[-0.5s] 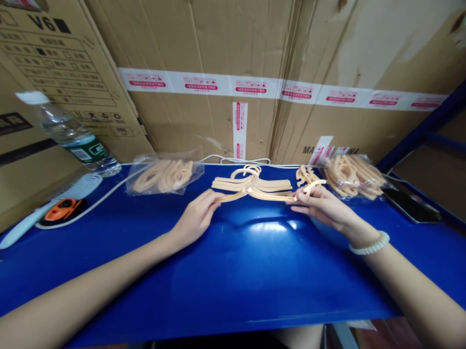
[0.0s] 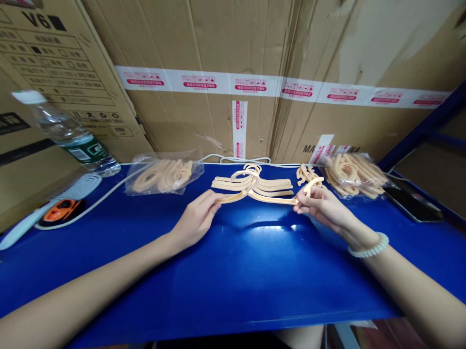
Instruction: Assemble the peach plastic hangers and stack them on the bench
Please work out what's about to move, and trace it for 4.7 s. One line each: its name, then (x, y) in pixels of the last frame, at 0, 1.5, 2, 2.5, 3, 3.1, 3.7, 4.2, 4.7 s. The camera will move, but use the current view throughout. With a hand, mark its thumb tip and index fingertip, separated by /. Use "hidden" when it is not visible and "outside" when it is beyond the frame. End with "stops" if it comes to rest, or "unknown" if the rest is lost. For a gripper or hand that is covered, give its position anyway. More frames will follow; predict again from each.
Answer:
peach plastic hanger: (248, 192) (253, 211) (253, 211) (253, 211) (254, 211) (253, 212) (252, 213) (247, 206) (248, 206)
small peach hook piece: (312, 185) (320, 221) (319, 221) (319, 221) (316, 220) (315, 221) (311, 223) (305, 216) (306, 214)
left hand: (219, 203)/(229, 199) (150, 177)/(145, 177) (66, 201)/(62, 196) (160, 196)/(144, 204) (219, 220)/(222, 217) (216, 218)/(220, 214) (207, 215)/(211, 216) (205, 210)/(207, 208) (209, 212)/(215, 211)
right hand: (296, 197)/(299, 199) (317, 217)/(319, 212) (315, 196)/(317, 198) (309, 208)/(308, 204) (303, 212)/(307, 213) (303, 211)/(307, 213) (309, 224)/(313, 220) (305, 216)/(308, 212) (294, 197)/(290, 194)

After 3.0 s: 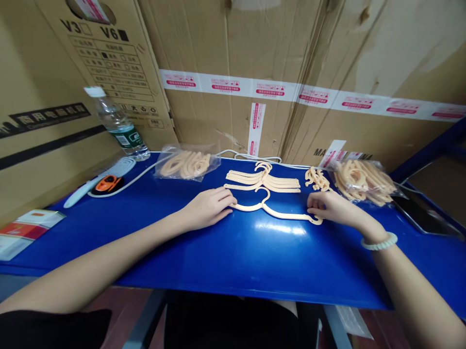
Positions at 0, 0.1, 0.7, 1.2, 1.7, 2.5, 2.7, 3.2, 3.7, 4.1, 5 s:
peach plastic hanger: (262, 185) (262, 185) (262, 185) (262, 185) (262, 184) (264, 183) (267, 184) (251, 186) (249, 189) stops
small peach hook piece: (320, 219) (319, 220) (314, 221) (308, 215) stops
left hand: (232, 208)/(234, 206) (229, 205)/(233, 203) (222, 202)/(225, 204) (220, 198)/(222, 197) (224, 199)/(229, 199) (224, 198)/(230, 198) (223, 197)/(229, 195) (227, 199)/(236, 191) (228, 201)/(235, 198) (227, 200)/(235, 198) (225, 197)/(232, 195)
right hand: (308, 210)/(311, 212) (307, 210)/(311, 212) (312, 221)/(317, 218) (309, 213)/(312, 211) (301, 196)/(297, 193) (296, 198)/(298, 199) (298, 198)/(303, 200) (288, 202)/(294, 204) (322, 185)/(319, 181) (323, 184)/(319, 184) (306, 188)/(309, 184)

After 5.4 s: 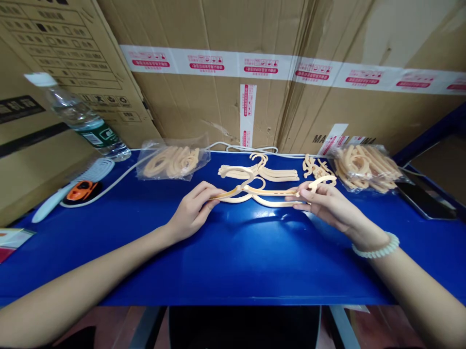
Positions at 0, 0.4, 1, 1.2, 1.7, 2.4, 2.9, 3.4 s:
peach plastic hanger: (245, 187) (247, 193) (246, 178) (245, 179) (252, 194) (253, 195) (261, 196) (262, 196)
small peach hook piece: (317, 182) (311, 183) (323, 175) (328, 174) (320, 203) (316, 206) stops
left hand: (216, 198)/(226, 194) (217, 199)/(226, 197) (222, 203)/(228, 193) (219, 201)/(223, 197) (220, 207)/(223, 204) (221, 211)/(224, 200) (224, 208)/(231, 203) (223, 206)/(229, 204)
right hand: (300, 192)/(300, 193) (297, 196)/(300, 199) (304, 185)/(304, 181) (321, 174)/(316, 173) (319, 210)/(323, 205) (315, 214)/(317, 204) (299, 217)/(306, 211) (302, 214)/(308, 210)

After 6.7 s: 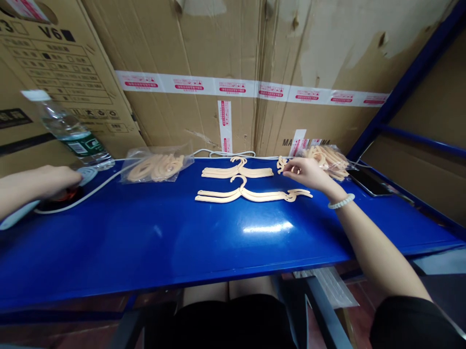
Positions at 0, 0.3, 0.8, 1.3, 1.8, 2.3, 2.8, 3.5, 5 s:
peach plastic hanger: (239, 167) (239, 167) (239, 167) (239, 167) (239, 167) (240, 167) (226, 156) (222, 167) (234, 178)
small peach hook piece: hidden hidden hidden hidden hidden hidden (290, 153) (279, 153) (280, 161)
right hand: (284, 172)/(285, 175) (284, 173)/(284, 175) (284, 174)/(284, 176) (283, 172)/(283, 174) (290, 168)/(287, 166) (280, 173)/(277, 176) (286, 156)/(282, 156) (274, 169)/(278, 165) (269, 176)/(275, 177)

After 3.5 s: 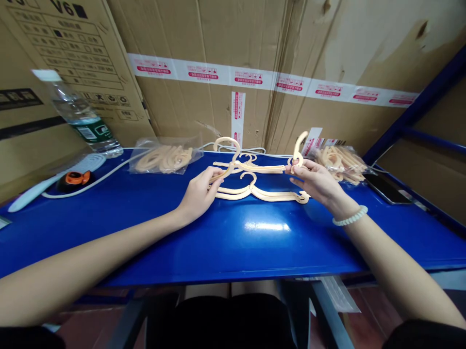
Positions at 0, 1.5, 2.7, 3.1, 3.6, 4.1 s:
peach plastic hanger: (234, 164) (246, 176) (242, 165) (247, 166) (251, 186) (250, 185)
small peach hook piece: (297, 152) (298, 161) (303, 159) (318, 155) (308, 191) (303, 188)
left hand: (223, 178)/(225, 176) (224, 183)/(229, 183) (227, 184)/(232, 179) (220, 178)/(224, 178) (219, 197)/(220, 196) (217, 197)/(215, 199)
right hand: (292, 169)/(294, 165) (285, 176)/(290, 178) (286, 171)/(296, 171) (312, 159)/(307, 159) (308, 199)/(309, 197) (301, 197)/(307, 195)

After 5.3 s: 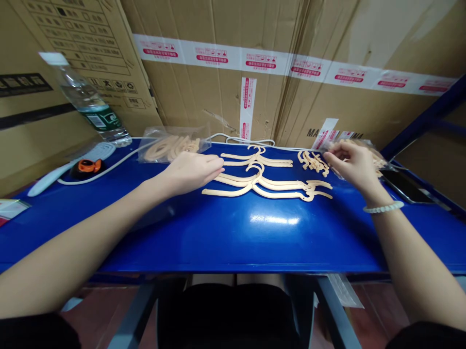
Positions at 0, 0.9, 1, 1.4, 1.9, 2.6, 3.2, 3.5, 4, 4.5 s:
peach plastic hanger: (257, 155) (255, 155) (256, 154) (257, 154) (258, 155) (256, 152) (251, 159) (249, 164) (255, 167) (254, 155)
small peach hook piece: hidden hidden hidden hidden hidden (308, 141) (315, 162) (313, 160) (311, 162) (315, 159)
left hand: (221, 169)/(210, 173) (222, 163)/(229, 162) (221, 162)/(229, 160) (225, 161)/(230, 161) (234, 161)/(235, 161) (224, 169)/(228, 166) (221, 170)/(230, 169) (222, 170)/(229, 171) (223, 173)/(231, 173) (224, 174)/(232, 170)
right hand: (324, 153)/(324, 156) (310, 165)/(299, 162) (309, 165)/(299, 162) (313, 165)/(302, 163) (304, 167)/(299, 169) (320, 146)/(316, 151) (297, 166)/(299, 167) (296, 169)/(299, 171) (293, 175)/(301, 175) (295, 168)/(301, 169)

